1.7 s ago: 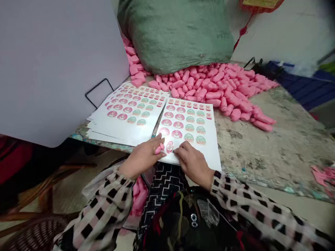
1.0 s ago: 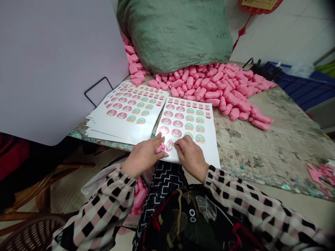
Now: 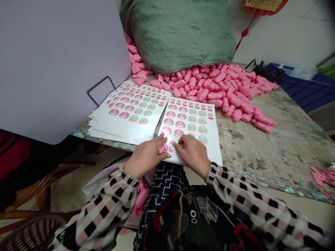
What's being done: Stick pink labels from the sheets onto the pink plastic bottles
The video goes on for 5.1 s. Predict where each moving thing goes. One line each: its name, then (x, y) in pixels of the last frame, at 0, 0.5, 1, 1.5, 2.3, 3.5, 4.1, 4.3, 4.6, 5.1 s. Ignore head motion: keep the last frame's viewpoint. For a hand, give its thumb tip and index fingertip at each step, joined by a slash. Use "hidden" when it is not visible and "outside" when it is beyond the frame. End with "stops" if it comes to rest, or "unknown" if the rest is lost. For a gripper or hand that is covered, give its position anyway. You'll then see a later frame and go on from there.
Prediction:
pink plastic bottle: (163, 149) (162, 149) (159, 162) (182, 162) (185, 166) (133, 196) hidden hidden hidden hidden
pink plastic bottle: hidden hidden hidden hidden hidden (236, 107) (162, 183) (150, 166) (162, 168) (166, 168)
pink oval label: (172, 146) (180, 141) (185, 145) (183, 163) (186, 166) (134, 195) hidden hidden hidden hidden
small metal pick: hidden hidden hidden hidden hidden hidden (177, 158) (172, 140) (169, 138) (168, 140)
left hand: (170, 155)/(169, 140) (170, 154)/(169, 140) (152, 141)/(168, 146) (173, 140)/(190, 147) (197, 175)/(198, 163) (138, 182)/(138, 174) (177, 186)/(177, 175) (160, 166)/(160, 158) (163, 167)/(165, 153) (164, 168)/(168, 152)
right hand: (177, 143)/(180, 145) (184, 139)/(188, 143) (189, 144)/(190, 147) (191, 160)/(192, 163) (201, 158)/(204, 157) (231, 107)/(236, 102) (175, 162)/(168, 154) (175, 140)/(171, 140) (171, 137)/(171, 138) (170, 140)/(171, 142)

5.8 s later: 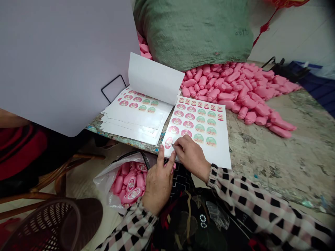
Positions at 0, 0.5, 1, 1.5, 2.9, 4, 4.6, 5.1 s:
pink plastic bottle: (174, 167) (174, 166) hidden hidden (185, 161) (181, 168) (134, 175) hidden
pink oval label: (169, 143) (169, 143) (169, 143) (168, 142) (188, 162) (182, 168) hidden hidden
small metal pick: (174, 144) hidden hidden hidden hidden hidden hidden (223, 137)
left hand: (170, 168)/(175, 152) (170, 168)/(174, 151) (167, 168)/(174, 152) (166, 168)/(173, 153) (179, 142)/(194, 147) (195, 176)/(192, 157) (141, 174)/(138, 170) (186, 160)/(192, 152)
right hand: (176, 145)/(175, 148) (176, 147)/(175, 150) (177, 144)/(176, 146) (172, 141)/(176, 143) (195, 160)/(199, 163) (203, 160)/(207, 160) (208, 157)/(203, 159) (227, 138)/(224, 139)

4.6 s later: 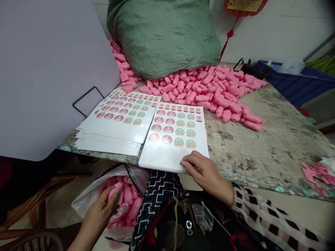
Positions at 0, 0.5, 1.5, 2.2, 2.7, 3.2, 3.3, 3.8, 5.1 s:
pink plastic bottle: hidden hidden hidden hidden (227, 112) (228, 113) (208, 139) (194, 154) (193, 131)
white sticker sheet: (177, 135) (178, 134) (171, 135) (125, 122) (119, 110) (113, 96) stops
small metal pick: hidden (201, 139) (192, 143) (186, 149) hidden hidden hidden (211, 130) (208, 125)
left hand: (122, 190)/(121, 185) (165, 168)/(171, 159) (157, 168)/(165, 184) (122, 153)/(119, 153) unknown
right hand: (185, 162)/(183, 164) (204, 140)/(202, 141) (196, 143)/(195, 145) (192, 148)/(189, 150) (220, 118)/(221, 116) (223, 116)/(225, 110) (220, 136)/(213, 133) (214, 133)/(209, 132) (206, 127)/(206, 129)

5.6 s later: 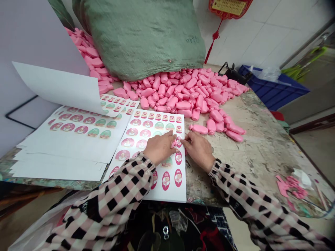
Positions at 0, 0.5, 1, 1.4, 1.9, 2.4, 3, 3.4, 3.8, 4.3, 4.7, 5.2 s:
pink plastic bottle: (174, 144) (173, 143) (161, 149) (164, 160) (165, 163) (166, 164) (136, 202) (88, 246) hidden hidden hidden hidden
pink plastic bottle: (199, 130) (199, 130) (199, 130) (199, 130) (199, 130) (199, 130) (199, 130) (198, 126) (159, 187) (170, 158) (172, 161) (172, 162)
pink oval label: (178, 142) (178, 143) (182, 146) (167, 163) (166, 164) (170, 164) (135, 204) (88, 246) hidden hidden hidden hidden
left hand: (177, 150)/(179, 137) (179, 151)/(178, 134) (161, 133)/(174, 136) (151, 140)/(174, 145) (153, 143)/(175, 147) (176, 184)/(177, 150) (143, 204)/(145, 186) unknown
right hand: (184, 140)/(187, 142) (183, 140)/(185, 144) (188, 145)/(191, 148) (174, 162)/(179, 164) (173, 163)/(177, 166) (178, 166)/(180, 167) (181, 154)/(183, 152) (203, 134)/(201, 127) (168, 195)/(165, 178) (188, 153)/(187, 153) stops

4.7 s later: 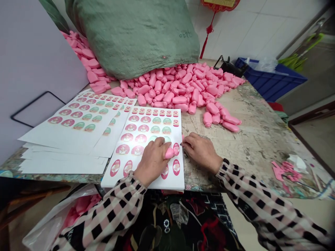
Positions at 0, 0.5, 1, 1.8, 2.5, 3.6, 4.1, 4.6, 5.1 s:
pink plastic bottle: (170, 153) (169, 153) (169, 153) (171, 161) (171, 166) (161, 160) (162, 161) (160, 163) (171, 171)
pink oval label: (176, 149) (176, 149) (176, 149) (176, 149) (176, 148) (166, 162) (165, 162) (166, 162) (174, 168)
small metal pick: (182, 144) (182, 145) hidden hidden hidden hidden hidden hidden (182, 160)
left hand: (172, 153)/(172, 147) (171, 154)/(173, 146) (169, 155)/(173, 146) (172, 164)/(178, 154) (169, 167)/(181, 158) (155, 142)/(174, 149) (152, 145)/(174, 150) (174, 160)/(174, 158) (186, 185)/(183, 174)
right hand: (184, 144)/(184, 145) (184, 145)/(184, 146) (184, 146)/(184, 148) (182, 147)/(184, 149) (180, 148)/(183, 151) (171, 159)/(177, 162) (169, 160)/(175, 161) (174, 161)/(176, 163) (171, 166)/(179, 150)

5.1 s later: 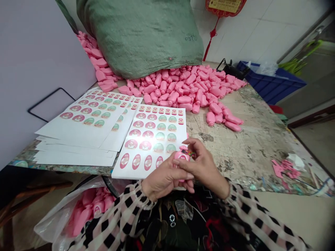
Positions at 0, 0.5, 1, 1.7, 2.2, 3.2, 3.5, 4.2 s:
pink plastic bottle: (211, 119) (211, 119) (209, 117) (179, 177) (180, 172) (178, 166) (176, 167) (167, 174)
pink oval label: (183, 162) (183, 162) (183, 162) (183, 162) (183, 162) (182, 163) (187, 162) (170, 171)
small metal pick: (189, 153) (209, 132) (217, 119) (190, 156) (188, 157) hidden hidden hidden
right hand: (180, 158)/(186, 144) (199, 133)/(201, 132) (208, 120)/(213, 118) (193, 157)/(191, 157) (191, 157)/(190, 158) (188, 162)/(189, 167) (195, 164)/(195, 167) (178, 169)/(181, 173)

